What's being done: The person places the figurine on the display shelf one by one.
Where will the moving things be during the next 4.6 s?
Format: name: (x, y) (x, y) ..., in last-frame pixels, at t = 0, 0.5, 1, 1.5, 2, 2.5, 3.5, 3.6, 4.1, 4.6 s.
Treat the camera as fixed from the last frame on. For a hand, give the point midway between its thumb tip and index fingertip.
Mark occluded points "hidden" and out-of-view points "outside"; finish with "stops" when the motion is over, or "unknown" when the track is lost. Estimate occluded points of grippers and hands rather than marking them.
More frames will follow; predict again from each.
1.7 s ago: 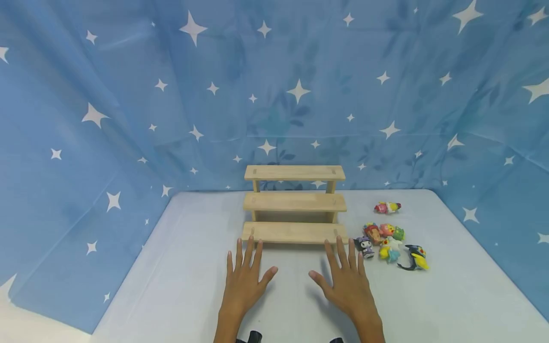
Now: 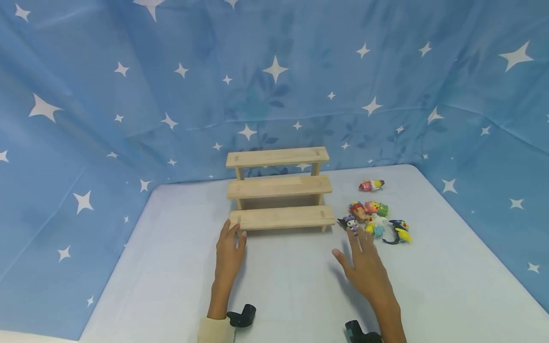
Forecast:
right hand: (346, 240) (396, 240) (427, 242) (419, 235) (413, 234) (412, 234) (409, 235) (408, 236) (406, 236) (412, 235)

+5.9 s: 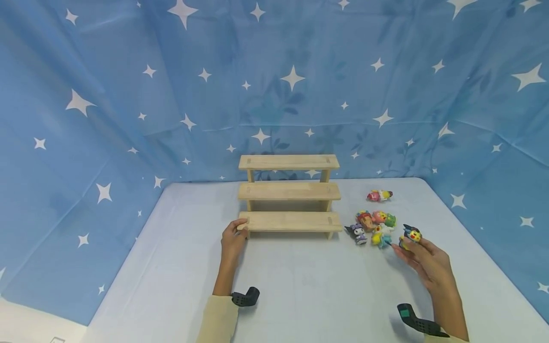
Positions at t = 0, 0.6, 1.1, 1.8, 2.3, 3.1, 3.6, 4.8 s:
yellow Pikachu figurine with black hood: (411, 236) (387, 228) (364, 220) (333, 191) (319, 176) (293, 157) (277, 152) (264, 153)
right hand: (414, 237) (392, 230) (375, 220) (336, 194) (323, 177) (297, 157) (281, 154) (269, 154)

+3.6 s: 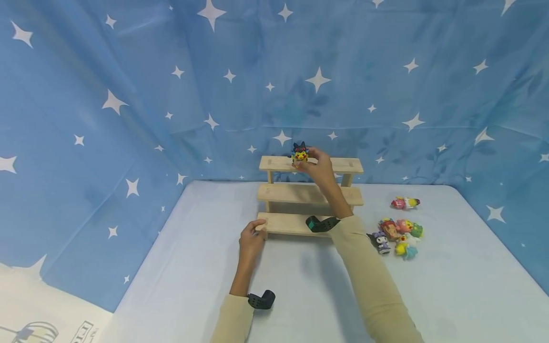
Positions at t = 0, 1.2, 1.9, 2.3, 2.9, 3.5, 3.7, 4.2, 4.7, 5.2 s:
yellow Pikachu figurine with black hood: (299, 154) (285, 155) stops
right hand: (303, 156) (290, 156) (287, 155) (287, 157) (287, 159) (288, 159) (289, 160) (294, 161) (297, 165) (311, 183)

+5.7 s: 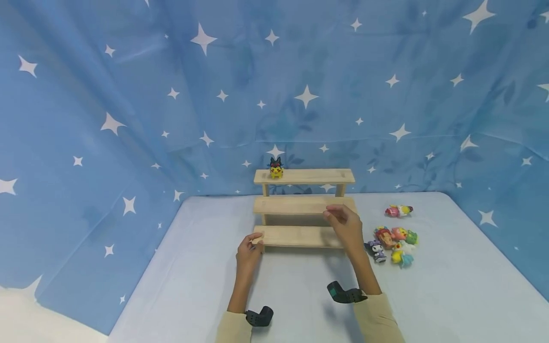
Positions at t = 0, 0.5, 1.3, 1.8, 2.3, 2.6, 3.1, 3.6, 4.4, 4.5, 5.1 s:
yellow Pikachu figurine with white hood: (403, 254) (403, 254) (403, 254) (405, 251) (404, 251) (404, 252) (405, 252) (413, 248) (416, 235) (413, 234) (395, 217)
right hand: (331, 211) (379, 237) (423, 254) (419, 254) (414, 255) (413, 256) (414, 258) (424, 252) (417, 234) (414, 233) (398, 216)

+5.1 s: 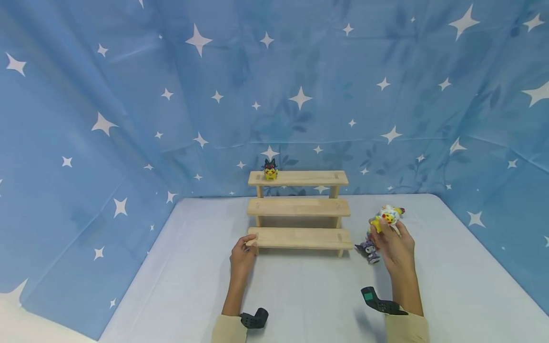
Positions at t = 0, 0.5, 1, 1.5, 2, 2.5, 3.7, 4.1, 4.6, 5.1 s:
yellow Pikachu figurine with white hood: (388, 217) (370, 199) (351, 178) (329, 169) (323, 169) stops
right hand: (391, 217) (370, 198) (355, 178) (334, 169) (326, 169) (326, 168) (329, 172) stops

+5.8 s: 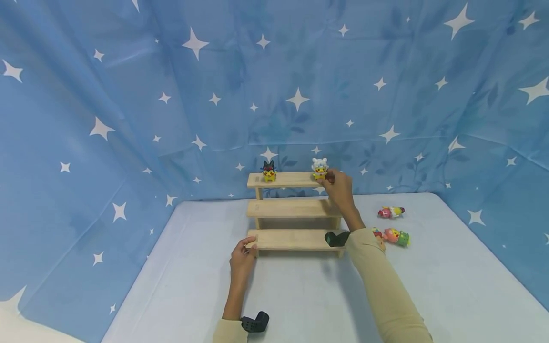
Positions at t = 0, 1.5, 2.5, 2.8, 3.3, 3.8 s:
right hand: (326, 176) (366, 193) (382, 244) (379, 248) stops

